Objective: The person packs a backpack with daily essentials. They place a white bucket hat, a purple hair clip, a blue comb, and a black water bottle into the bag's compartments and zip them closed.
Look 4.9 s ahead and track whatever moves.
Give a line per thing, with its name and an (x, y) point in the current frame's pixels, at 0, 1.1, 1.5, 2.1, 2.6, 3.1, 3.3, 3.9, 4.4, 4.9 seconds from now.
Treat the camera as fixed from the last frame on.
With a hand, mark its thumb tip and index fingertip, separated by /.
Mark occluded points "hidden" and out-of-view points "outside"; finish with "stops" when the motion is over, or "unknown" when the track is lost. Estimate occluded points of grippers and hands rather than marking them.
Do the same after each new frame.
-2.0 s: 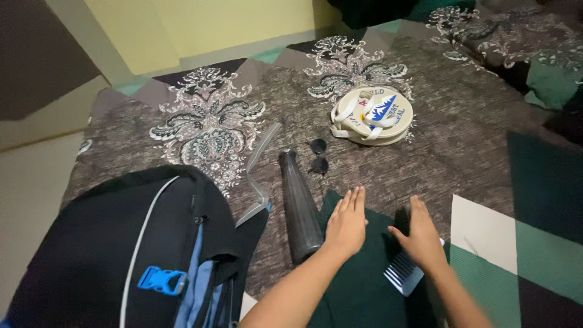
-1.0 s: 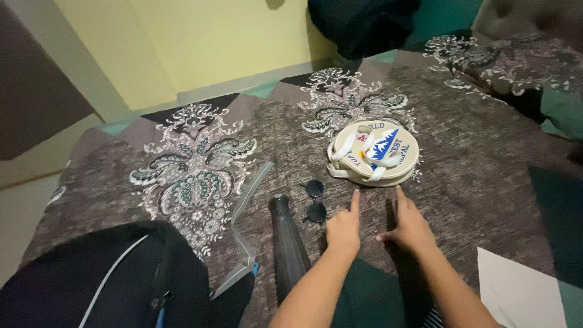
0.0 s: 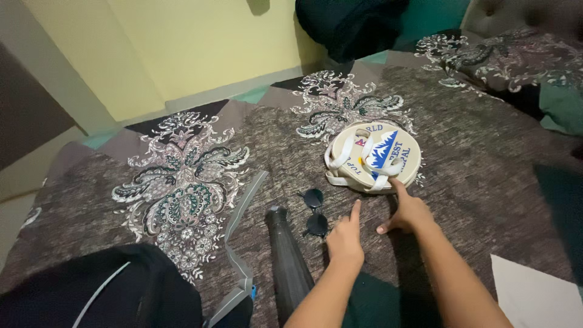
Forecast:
round cream Everest Nepal bag: (375, 157) (378, 160) (386, 172) (400, 183) (407, 203) (411, 226) (410, 235) (410, 271) (406, 277) (405, 298)
left hand: (348, 233)/(355, 200) (348, 235)/(357, 212) (355, 254)/(355, 223) (355, 259)/(356, 234) (352, 267)/(357, 251) (351, 296)/(354, 267) (359, 298)/(352, 268) (367, 310)/(346, 275) (362, 299)/(327, 272) (345, 310)/(320, 293)
right hand: (381, 233)/(394, 178) (391, 190)/(400, 192) (395, 202)/(400, 206) (401, 228)/(416, 233) (401, 242)/(405, 248) (402, 265)/(406, 267) (401, 275)/(404, 277) (418, 305)/(413, 299) (426, 324)/(421, 316) outside

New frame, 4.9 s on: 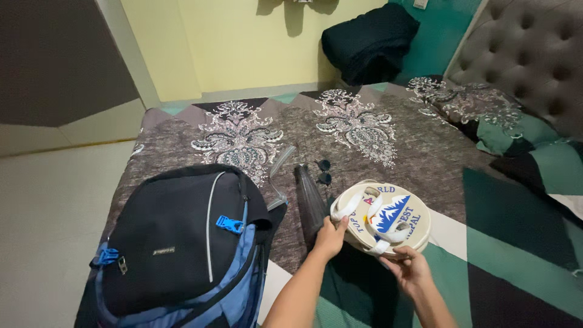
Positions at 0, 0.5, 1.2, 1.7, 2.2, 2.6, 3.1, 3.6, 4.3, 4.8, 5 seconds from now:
round cream Everest Nepal bag: (382, 218) (373, 230) (338, 247) (313, 258) (284, 269) (259, 277) (232, 292) (238, 298) (292, 282) (338, 278) (346, 284)
left hand: (346, 218)/(330, 217) (338, 227)/(324, 227) (294, 236)/(297, 237) (243, 235)/(261, 225) (228, 264)/(243, 262) (213, 293)/(203, 275) (193, 325)/(178, 305) outside/(182, 325) (177, 326)/(200, 310) outside outside
right hand: (398, 247)/(391, 247) (394, 262)/(386, 259) (377, 281)/(369, 275) (355, 284)/(346, 279) (334, 291)/(321, 269) (317, 286)/(297, 276) (308, 309)/(276, 294) (276, 315)/(277, 296) (331, 310)/(325, 290) (376, 312)/(367, 293) (383, 315)/(373, 294)

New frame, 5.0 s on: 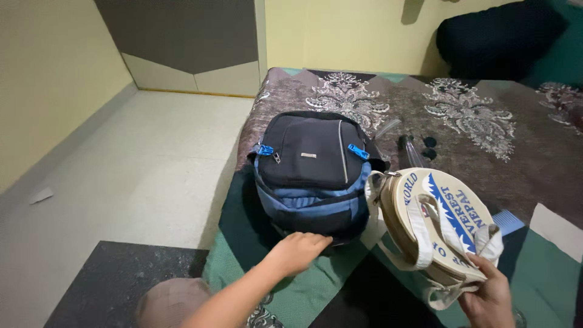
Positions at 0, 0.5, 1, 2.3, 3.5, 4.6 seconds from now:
round cream Everest Nepal bag: (437, 227) (438, 246) (428, 253) (409, 255) (376, 240) (338, 207)
black and blue backpack: (312, 173) (311, 173) (311, 173) (310, 171) (311, 162) (310, 159)
left hand: (310, 252)/(329, 238) (312, 262)/(319, 231) (300, 239)/(312, 232) (320, 200)/(328, 192) (323, 157)/(322, 157) (317, 155)/(317, 156)
right hand: (471, 254)/(460, 242) (473, 272)/(461, 263) (462, 276)/(451, 266) (448, 278)/(437, 270) (409, 256)/(401, 252) (349, 221)/(363, 222)

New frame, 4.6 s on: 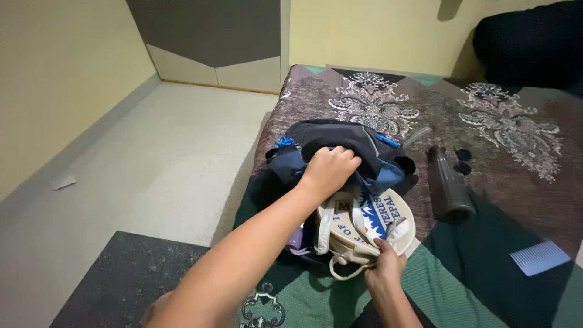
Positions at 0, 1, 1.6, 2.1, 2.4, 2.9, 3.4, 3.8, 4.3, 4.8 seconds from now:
black and blue backpack: (339, 169) (337, 169) (339, 171) (338, 171) (340, 174) (340, 176) (339, 179) (338, 181) (338, 183) (335, 186)
purple folded umbrella with wrist loop: (296, 239) (296, 239) (296, 239) (296, 239) (296, 239) (296, 239) (296, 239) (296, 239) (296, 239) (283, 242)
left hand: (349, 166)/(350, 167) (350, 180)/(349, 182) (346, 187)/(347, 187) (351, 196)/(349, 193) (356, 205)/(354, 201) (357, 224)/(355, 219) (355, 236)/(351, 233) (344, 239)/(347, 232) (310, 250)/(325, 235) (284, 255)/(290, 232)
right hand: (379, 241)/(394, 242) (368, 253)/(396, 254) (347, 252)/(401, 243) (339, 249)/(396, 235) (337, 239)/(386, 223) (340, 225)/(379, 225) (331, 238)/(329, 229) (345, 234)/(368, 228) (337, 256)/(365, 239) (324, 270)/(325, 257)

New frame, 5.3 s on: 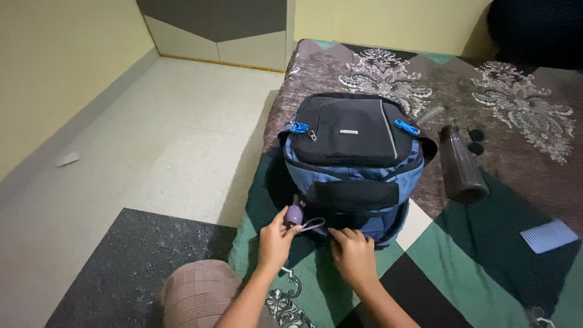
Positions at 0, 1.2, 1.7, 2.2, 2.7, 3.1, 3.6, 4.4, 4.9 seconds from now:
purple folded umbrella with wrist loop: (293, 215) (315, 216) (318, 218) (322, 217) (322, 217) (318, 218) (317, 219) (324, 219) (323, 221)
left hand: (299, 227)/(286, 208) (321, 229)/(307, 213) (326, 232)/(306, 218) (328, 231)/(308, 223) (329, 230)/(306, 221) (324, 233)/(306, 219) (314, 224)/(304, 222) (326, 223)/(305, 221) (325, 225)/(303, 221)
right hand: (334, 242)/(332, 230) (317, 246)/(324, 236) (320, 238)/(324, 234) (342, 222)/(348, 219) (323, 236)/(333, 236) (348, 228)/(345, 224) (341, 230)/(348, 230) (328, 241)/(330, 237) (328, 239)/(331, 235)

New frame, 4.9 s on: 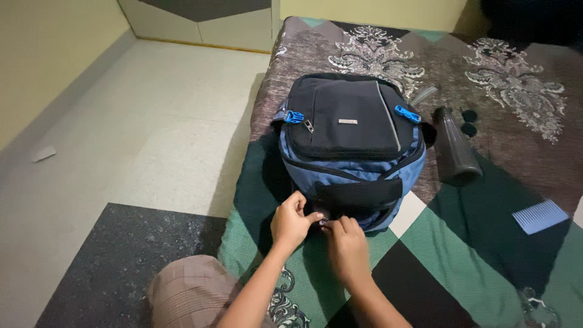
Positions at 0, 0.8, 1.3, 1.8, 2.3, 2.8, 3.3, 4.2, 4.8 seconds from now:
left hand: (322, 216)/(299, 213) (315, 215)/(304, 209) (283, 176)/(281, 166) (291, 165)/(292, 156) (294, 164)/(292, 153) (289, 163)/(291, 156) (284, 160)/(285, 155) (286, 169)/(286, 164) (287, 182)/(287, 177)
right hand: (326, 230)/(329, 227) (326, 224)/(323, 213) (327, 225)/(326, 216) (326, 228)/(324, 213) (309, 178)/(309, 158) (322, 170)/(327, 164) (330, 170)/(336, 165) (331, 176)/(335, 168) (332, 187)/(334, 171)

